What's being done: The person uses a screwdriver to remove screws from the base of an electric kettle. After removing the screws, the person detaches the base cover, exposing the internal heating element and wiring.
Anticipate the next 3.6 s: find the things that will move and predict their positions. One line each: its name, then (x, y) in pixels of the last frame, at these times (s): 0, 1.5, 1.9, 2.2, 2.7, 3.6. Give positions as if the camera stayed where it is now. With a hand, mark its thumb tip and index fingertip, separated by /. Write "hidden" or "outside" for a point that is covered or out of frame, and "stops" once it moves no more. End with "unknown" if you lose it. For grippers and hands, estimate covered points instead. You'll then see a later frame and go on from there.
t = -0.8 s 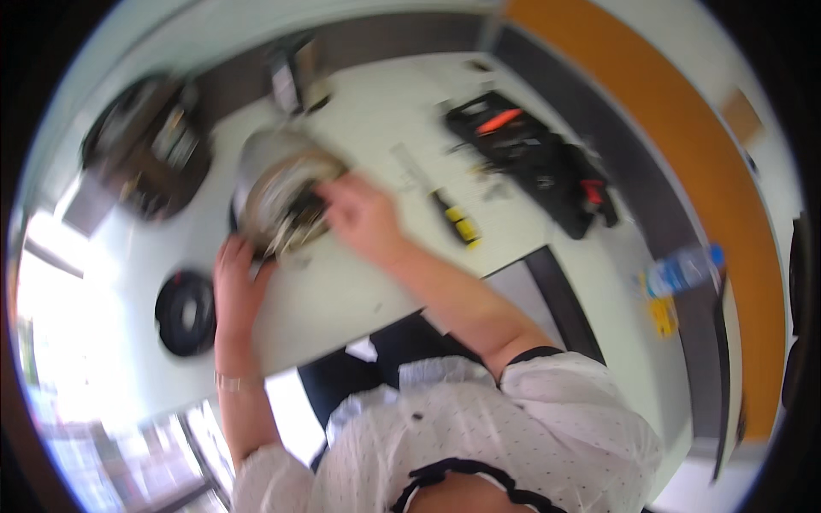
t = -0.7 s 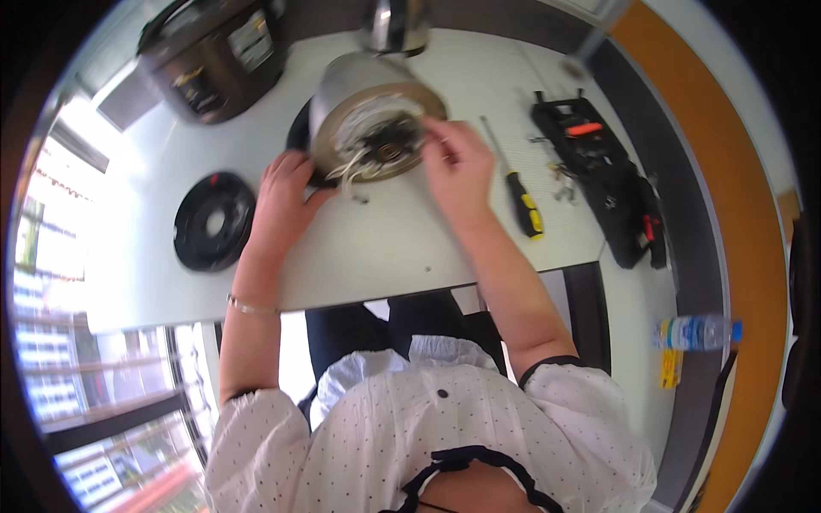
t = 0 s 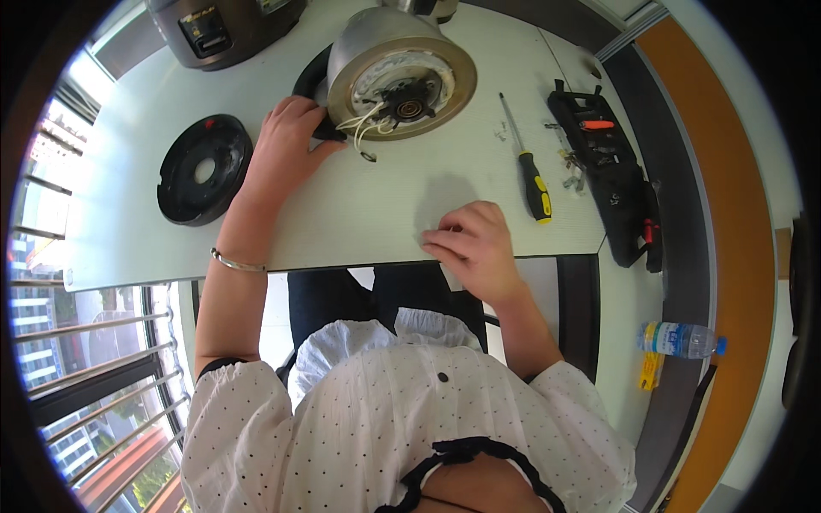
left hand: (337, 143)/(324, 113) (224, 231)/(207, 204) (204, 220)/(205, 193) (211, 182)/(214, 161) (245, 185)/(228, 163) (376, 179)/(459, 151)
right hand: (433, 247)/(435, 236) (457, 177)/(462, 178) (461, 163)/(466, 164) (466, 148)/(470, 150) (470, 151)/(473, 154) (615, 227)/(608, 183)

